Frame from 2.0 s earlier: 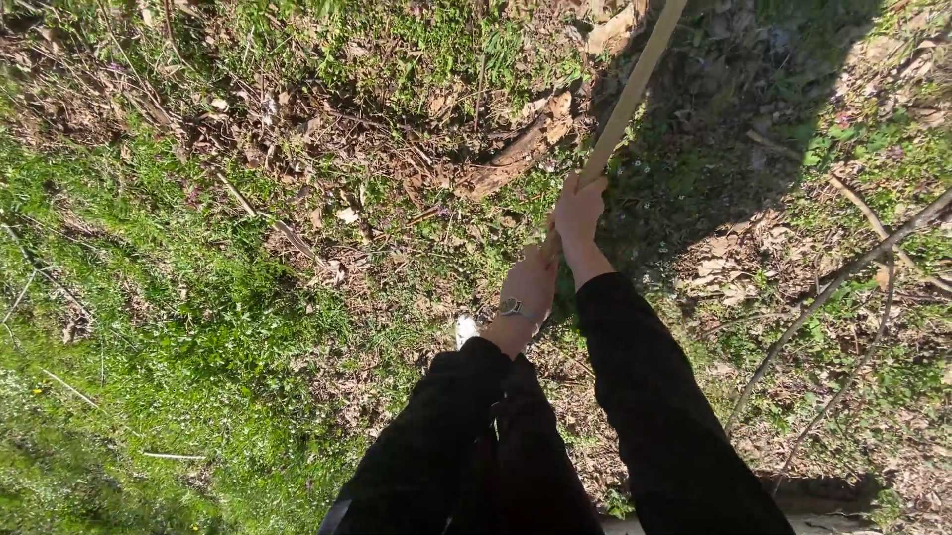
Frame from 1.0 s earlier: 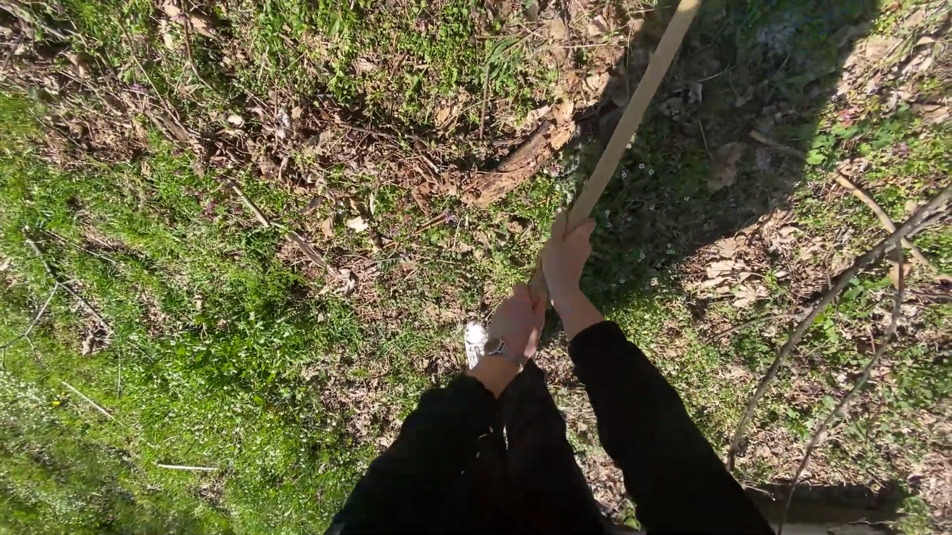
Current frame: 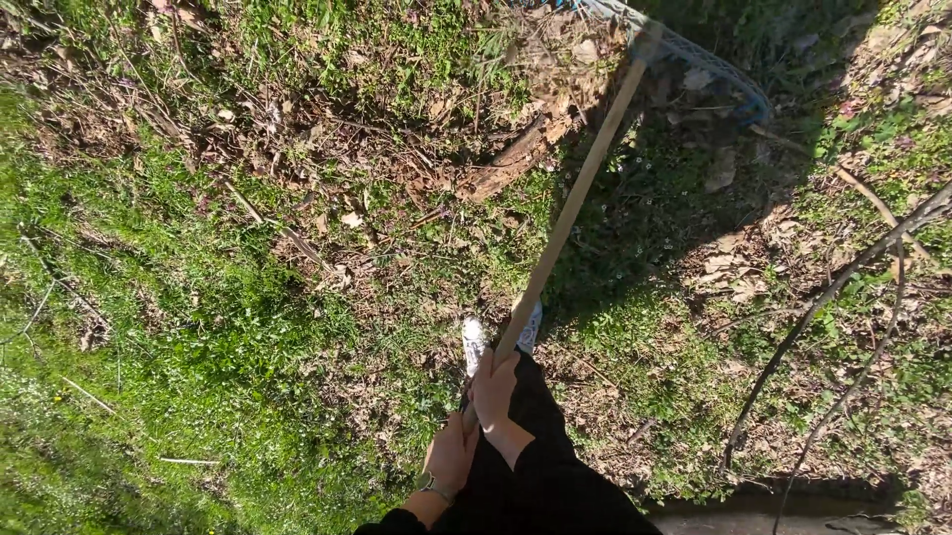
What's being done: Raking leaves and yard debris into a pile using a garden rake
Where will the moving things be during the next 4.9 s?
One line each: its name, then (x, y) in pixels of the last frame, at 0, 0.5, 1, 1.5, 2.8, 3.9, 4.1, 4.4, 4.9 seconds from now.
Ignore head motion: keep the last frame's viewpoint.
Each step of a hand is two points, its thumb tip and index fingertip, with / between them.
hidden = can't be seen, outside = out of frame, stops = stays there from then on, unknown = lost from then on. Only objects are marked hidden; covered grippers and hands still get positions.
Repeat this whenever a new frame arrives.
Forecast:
garden rake with wooden handle and blue head: (580, 187) (610, 93) (567, 169) (617, 129) (593, 149) (616, 130) (603, 160) (567, 207) (518, 292)
left hand: (478, 425)/(465, 424) (551, 248)/(536, 252) (485, 392)/(472, 391) (527, 339)/(508, 335) (500, 364)/(488, 362) (546, 262)/(535, 259) (518, 336)/(502, 326) (474, 414)/(463, 407) (434, 509)/(421, 507)
right hand: (489, 346)/(498, 347) (562, 163)/(594, 162) (490, 317)/(495, 317) (536, 259)/(556, 255) (511, 288)/(535, 284) (567, 174)/(595, 175) (540, 259)/(554, 255) (486, 342)/(506, 336) (440, 443)/(446, 442)

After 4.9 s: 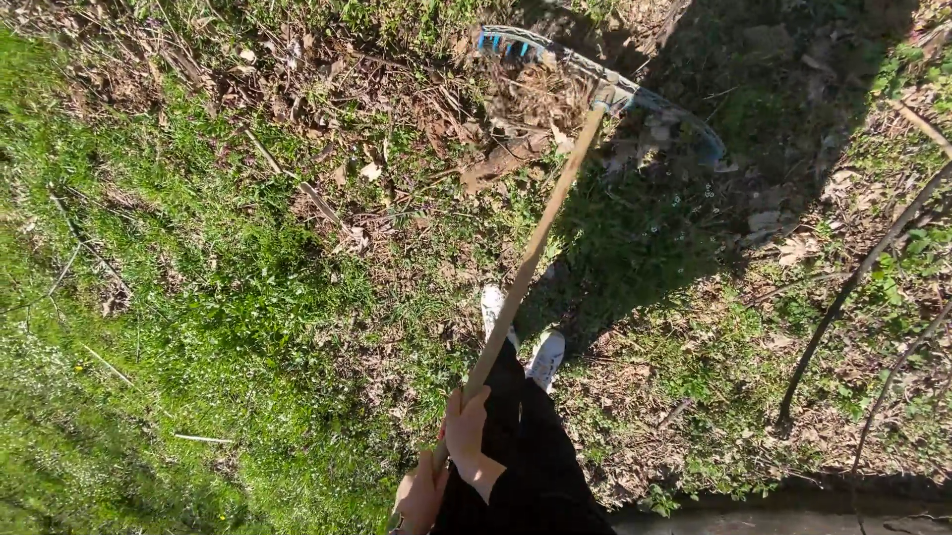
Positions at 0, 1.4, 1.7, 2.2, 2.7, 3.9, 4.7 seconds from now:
garden rake with wooden handle and blue head: (543, 229) (526, 229) (515, 254) (550, 189) (533, 203) (488, 227) (452, 227)
left hand: (448, 466)/(435, 464) (431, 425)/(421, 422) (407, 458)/(399, 443) (490, 314)/(481, 310) (476, 340)/(467, 334) (438, 381)/(429, 368) (404, 405)/(398, 406)
right hand: (456, 385)/(463, 387) (449, 355)/(474, 349) (421, 387)/(431, 397) (512, 232)/(540, 229) (494, 265)/(500, 264) (444, 310)/(458, 305) (408, 337)/(439, 327)

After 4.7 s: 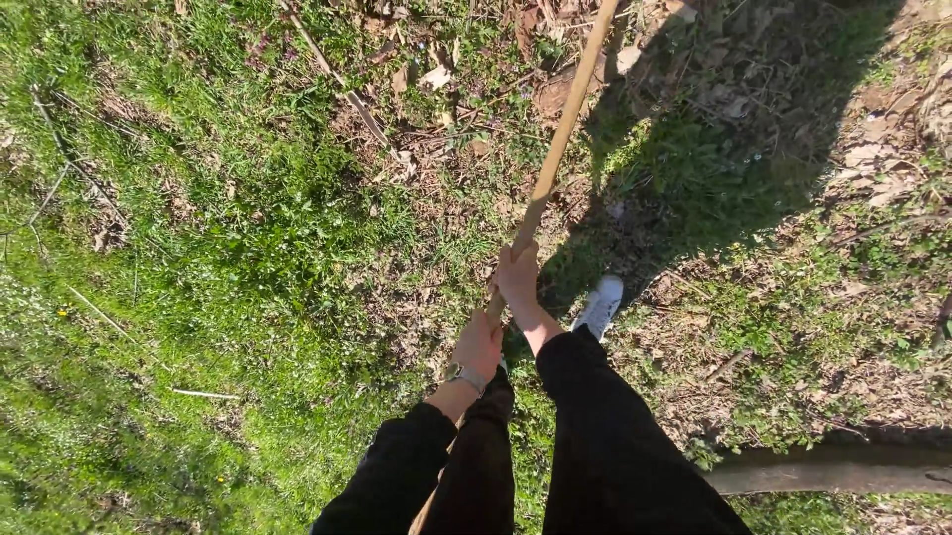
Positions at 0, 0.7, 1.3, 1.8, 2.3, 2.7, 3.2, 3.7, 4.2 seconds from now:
garden rake with wooden handle and blue head: (570, 116) (628, 139) (717, 96) outside outside outside outside outside outside
left hand: (497, 327)/(488, 330) (505, 374)/(489, 356) (590, 317)/(574, 314) (747, 188)/(722, 179) outside outside (859, 165)/(831, 160) (829, 318)/(787, 300) outside
right hand: (503, 250)/(532, 243) (529, 291)/(535, 299) (610, 236)/(615, 240) (805, 86)/(829, 89) outside outside (915, 51)/(899, 72) (950, 190)/(938, 207) outside

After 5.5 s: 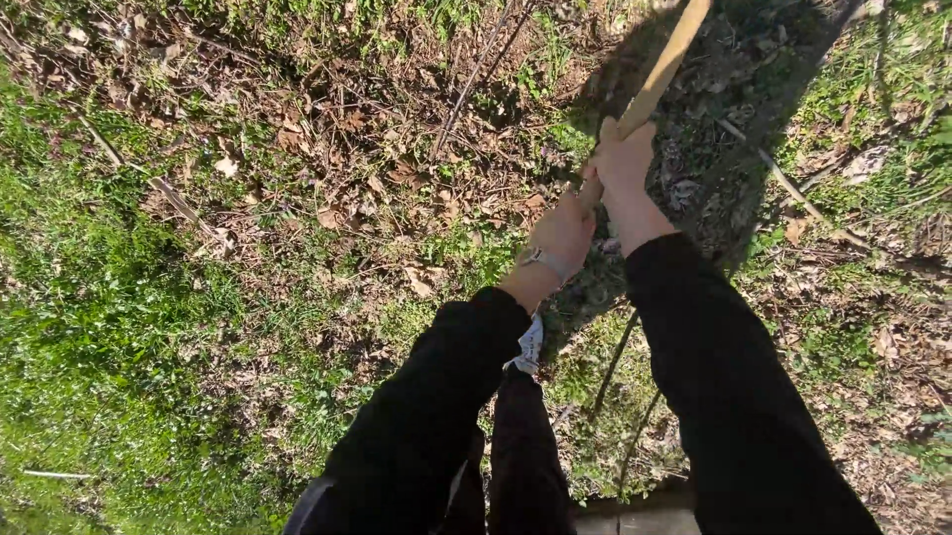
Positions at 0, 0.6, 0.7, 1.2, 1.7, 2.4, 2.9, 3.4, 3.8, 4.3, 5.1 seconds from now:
garden rake with wooden handle and blue head: (666, 62) (659, 99) (645, 119) (675, 120) (666, 107) (594, 188) (556, 236) (647, 132) (604, 192) (568, 225) (628, 138)
left hand: (591, 214)/(572, 211) (560, 272)/(543, 265) (539, 310)/(525, 305) (549, 325)/(535, 325) (579, 268)/(564, 268) (481, 414)/(470, 415) (442, 467)/(432, 453) (540, 310)/(529, 306) (501, 391)/(488, 384) (454, 447)/(442, 445) (539, 322)/(524, 318)
right hand: (606, 119)/(629, 117) (606, 206)/(575, 189) (551, 229)/(578, 234) (572, 246)/(598, 248) (598, 190)/(611, 190) (498, 336)/(507, 337) (459, 388)/(464, 393) (563, 233)/(576, 239) (517, 318)/(546, 315) (474, 370)/(484, 368) (553, 244)/(585, 241)

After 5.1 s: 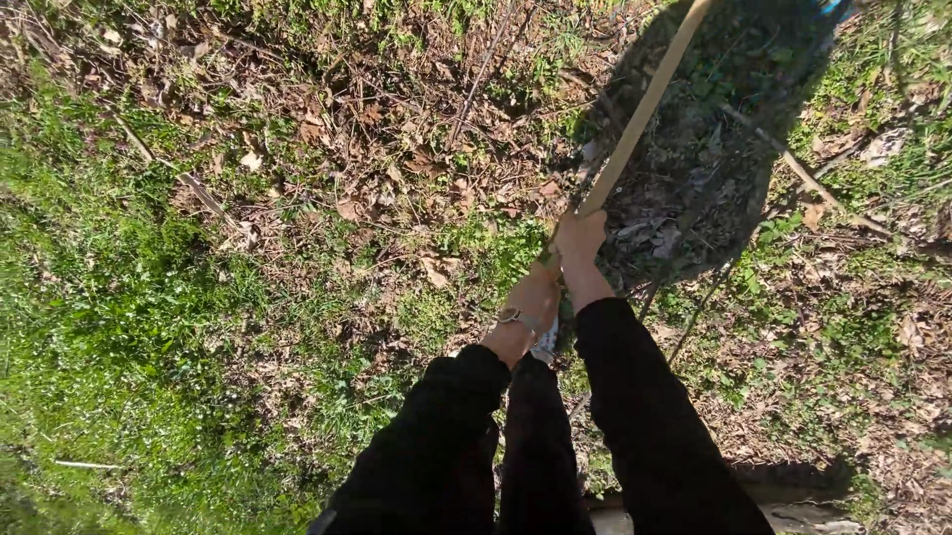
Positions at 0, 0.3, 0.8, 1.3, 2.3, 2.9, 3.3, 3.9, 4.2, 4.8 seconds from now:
garden rake with wooden handle and blue head: (647, 104) (613, 135) (519, 280) (608, 125) (549, 221) (623, 140) (656, 109) (539, 227) (518, 267) (603, 214)
long pale fallen branch: (797, 166) (797, 166) (759, 231) (777, 216) stops
left hand: (558, 289)/(544, 287) (517, 349)/(510, 324) (421, 505)/(407, 493) (504, 334)/(494, 330) (453, 427)/(445, 426) (521, 305)/(509, 298) (586, 237)/(567, 224) (443, 434)/(434, 413) (414, 488)/(403, 485) (472, 434)/(460, 430)
right hand: (571, 216)/(603, 214) (532, 276)/(539, 275) (436, 431)/(451, 421) (514, 260)/(533, 259) (472, 350)/(477, 354) (545, 228)/(573, 233) (605, 157)/(625, 159) (465, 355)/(469, 358) (434, 411)/(447, 404) (491, 361)/(501, 362)

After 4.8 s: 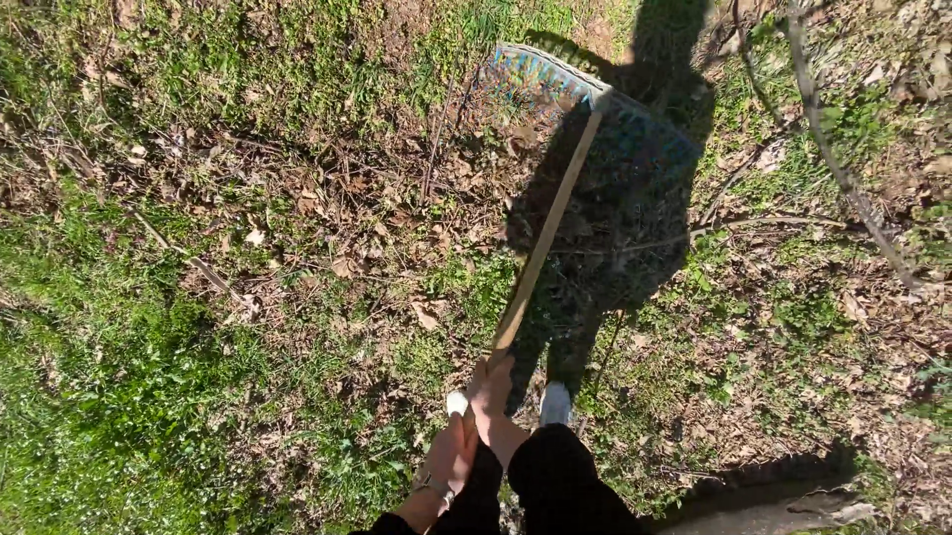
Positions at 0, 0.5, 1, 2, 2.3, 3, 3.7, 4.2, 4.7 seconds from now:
garden rake with wooden handle and blue head: (550, 226) (587, 278) (722, 206) (651, 305) (625, 343) (697, 209) (636, 307) (664, 276) (703, 218)
long pale fallen branch: (711, 227) (711, 227) (711, 227) (711, 227) (795, 271) (777, 271) stops
left hand: (475, 431)/(465, 431) (514, 470)/(504, 466) (643, 379)/(634, 375) (619, 495)/(598, 476) outside (668, 336)/(641, 328) (601, 510)/(588, 509) (618, 472)/(603, 467) (660, 358)/(642, 350)
right hand: (482, 361)/(491, 363) (526, 406)/(535, 404) (646, 321)/(664, 317) (618, 425)/(624, 434) (602, 482)/(608, 471) (655, 281)/(669, 279) (612, 434)/(608, 453) (624, 413)/(629, 410) (652, 304)/(667, 299)

